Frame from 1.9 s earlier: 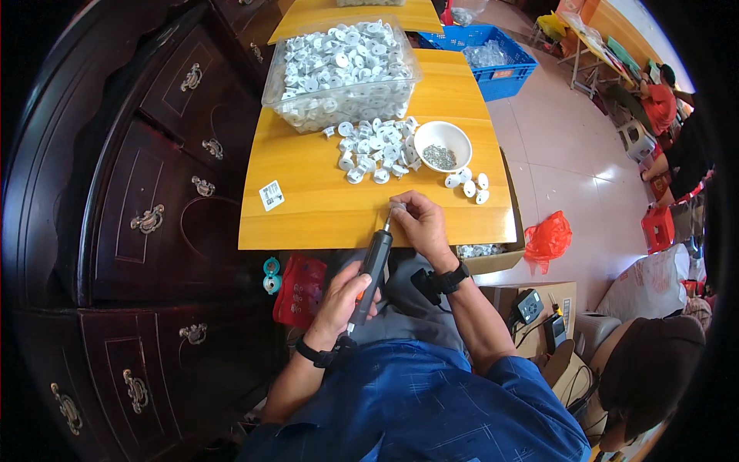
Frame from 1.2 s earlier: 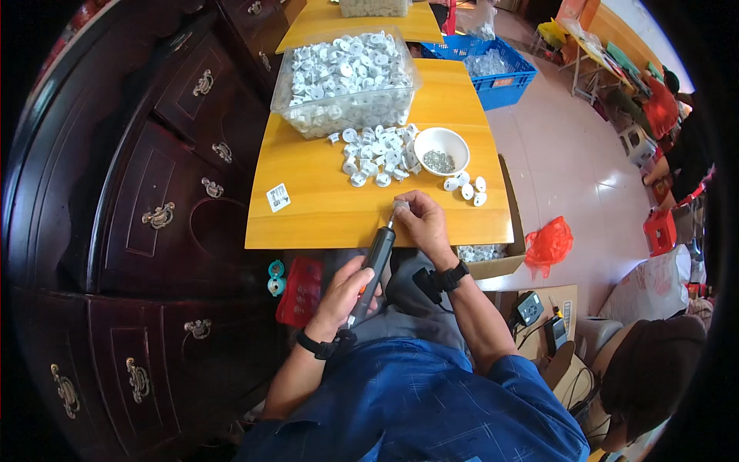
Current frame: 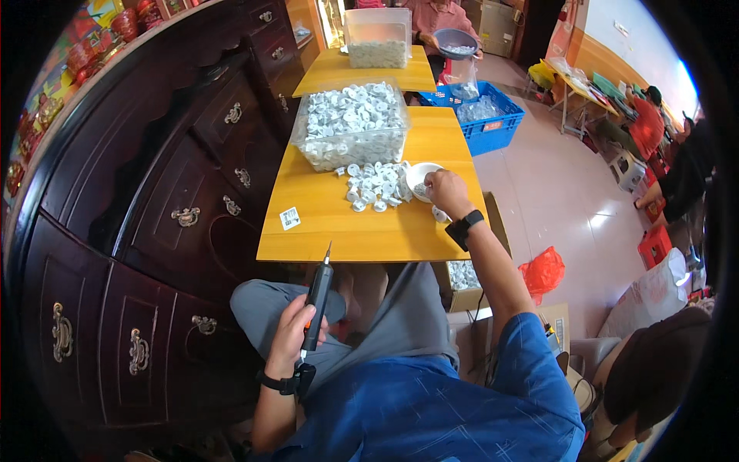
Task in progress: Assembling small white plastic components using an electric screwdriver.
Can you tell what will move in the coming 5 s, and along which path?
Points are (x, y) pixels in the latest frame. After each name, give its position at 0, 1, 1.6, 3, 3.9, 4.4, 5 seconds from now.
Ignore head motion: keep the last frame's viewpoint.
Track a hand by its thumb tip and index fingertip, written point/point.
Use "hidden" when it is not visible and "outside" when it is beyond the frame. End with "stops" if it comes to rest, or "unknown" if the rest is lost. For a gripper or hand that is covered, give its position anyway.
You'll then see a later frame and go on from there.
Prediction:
black electric screwdriver: (316, 305) (327, 311) (349, 295) (346, 276) (360, 276) stops
small white plastic component: (394, 202) (394, 202) (394, 202) (381, 207) (386, 225) stops
left hand: (311, 306)/(321, 303) (322, 317)/(330, 312) (346, 301)/(353, 292) (342, 282)/(350, 275) (359, 281)/(363, 276) stops
right hand: (431, 188)/(430, 187) (422, 180)/(421, 177) (384, 232)/(381, 232) (381, 216)/(382, 204) (385, 227)/(385, 222) stops

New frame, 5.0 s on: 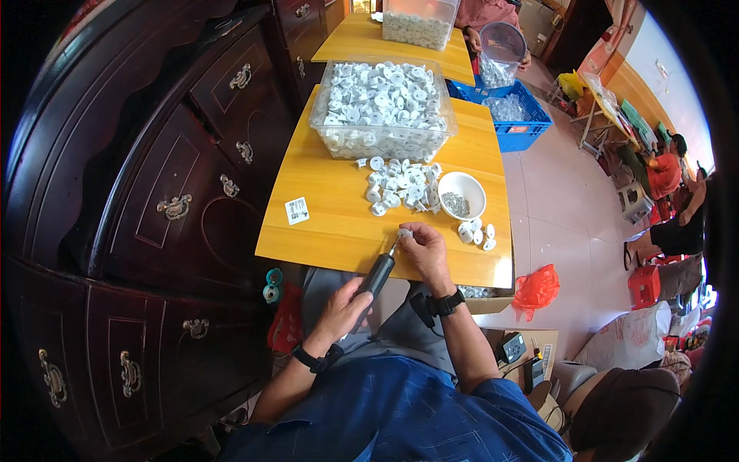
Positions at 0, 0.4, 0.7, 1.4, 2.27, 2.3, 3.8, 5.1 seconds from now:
black electric screwdriver: (371, 288) (370, 288) (369, 289) (367, 293) (363, 290) (363, 290) (361, 272) (359, 290)
small white plastic component: (404, 234) (404, 235) (403, 235) (403, 238) (400, 238) (400, 238) (406, 229) (455, 238)
left hand: (370, 294)/(372, 285) (369, 294)/(372, 284) (368, 294)/(370, 285) (362, 293)/(370, 292) (360, 289)/(367, 285) (360, 289)/(367, 285) (361, 283)/(356, 270) (364, 297)/(364, 284)
right hand: (402, 233)/(401, 228) (402, 234)/(401, 227) (402, 235)/(400, 228) (401, 238)/(398, 231) (399, 241)/(396, 231) (399, 241)/(396, 232) (405, 230)/(402, 225) (455, 194)/(455, 194)

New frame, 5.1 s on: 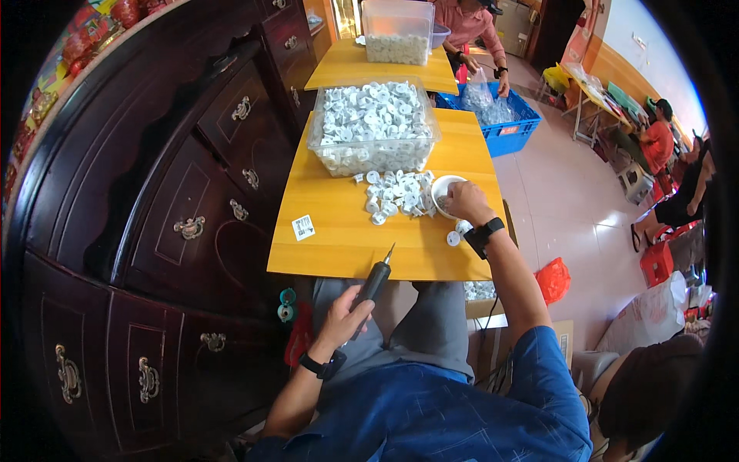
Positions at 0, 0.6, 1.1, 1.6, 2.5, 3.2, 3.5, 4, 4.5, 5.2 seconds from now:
small white plastic component: hidden hidden hidden hidden hidden hidden hidden hidden (416, 216) (415, 233)
right hand: (452, 198)/(452, 199) (454, 189)/(456, 189) (410, 232)/(408, 233) (405, 241)/(404, 237) (405, 244)/(404, 240) (406, 242)/(405, 240) (404, 243)/(402, 239) (409, 230)/(415, 215) (414, 218)/(416, 211) (410, 235)/(412, 227)

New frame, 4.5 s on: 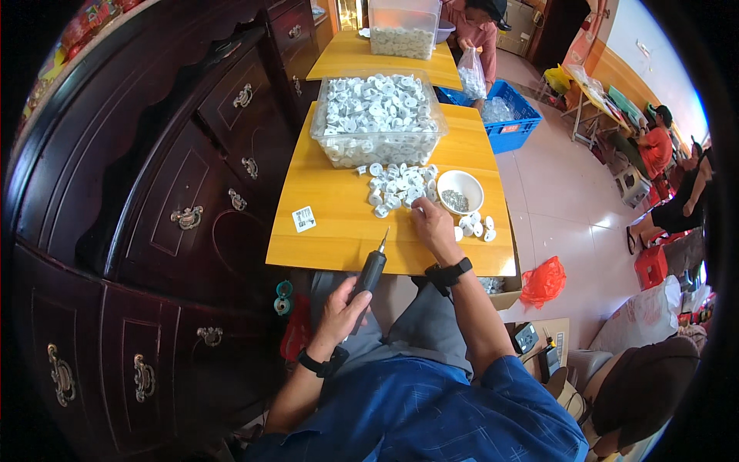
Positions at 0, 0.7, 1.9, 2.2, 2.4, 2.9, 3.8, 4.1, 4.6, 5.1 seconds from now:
small white plastic component: (418, 209) (417, 227) (406, 232) (406, 233) (406, 233) (407, 234) (404, 237) (405, 236) (423, 221) hidden
right hand: (416, 212)/(417, 205) (412, 228)/(413, 220) (404, 233)/(403, 224) (404, 233)/(401, 225) (404, 234)/(402, 226) (404, 235)/(402, 227) (404, 242)/(401, 230) (402, 239)/(400, 229) (424, 224)/(421, 214) (394, 215)/(398, 213)

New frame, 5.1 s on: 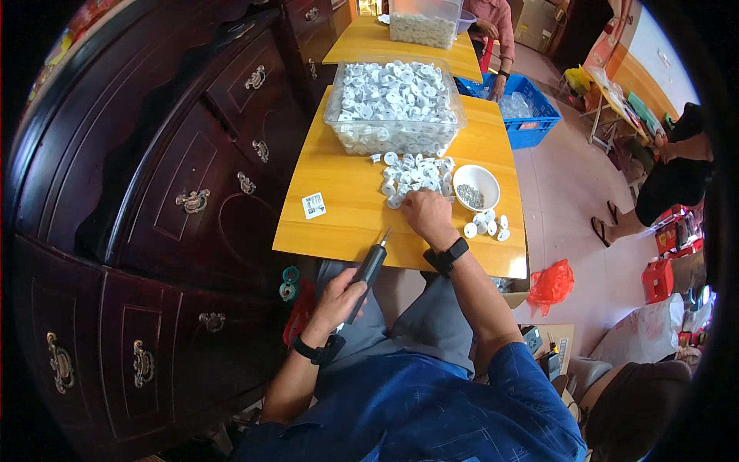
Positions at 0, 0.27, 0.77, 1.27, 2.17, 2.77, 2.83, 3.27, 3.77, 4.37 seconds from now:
black electric screwdriver: (363, 282) (362, 280) (371, 285) (378, 284) (378, 282) (375, 279) (374, 278) (372, 279) (377, 281) (380, 279)
small white plastic component: hidden hidden hidden (437, 200) (437, 200) (438, 201) (437, 200) (442, 198) (431, 217) (427, 224)
left hand: (364, 284)/(369, 277) (364, 283)/(368, 278) (371, 289)/(375, 279) (378, 290)/(382, 277) (378, 293)/(376, 275) (375, 289)/(374, 273) (375, 290)/(374, 273) (372, 290)/(372, 274) (378, 291)/(378, 276) (381, 289)/(381, 275)
right hand: (407, 207)/(411, 204) (406, 204)/(410, 204) (415, 214)/(414, 214) (416, 227)/(416, 224) (417, 230)/(415, 225) (438, 206)/(447, 201) (437, 204)/(448, 199) (434, 197)/(442, 193) (432, 221)/(431, 209) (425, 222)/(426, 220)

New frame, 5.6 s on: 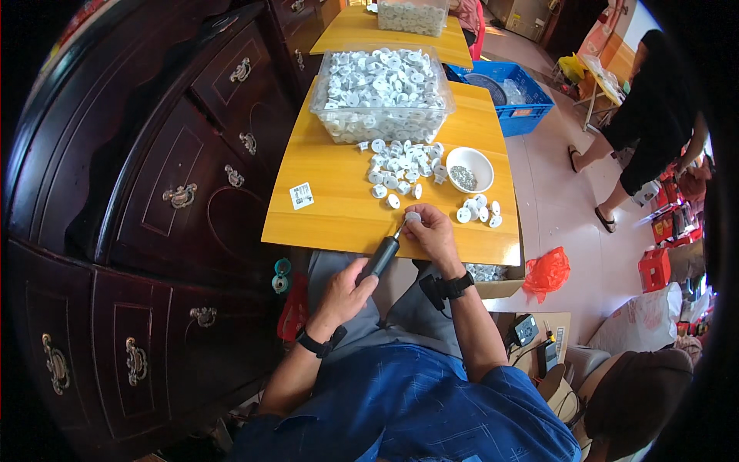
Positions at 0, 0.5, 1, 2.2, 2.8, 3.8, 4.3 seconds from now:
left hand: (375, 277)/(373, 265) (375, 277)/(374, 266) (373, 277)/(373, 267) (372, 275)/(378, 270) (374, 271)/(378, 264) (374, 261)/(371, 245) (366, 271)/(368, 265)

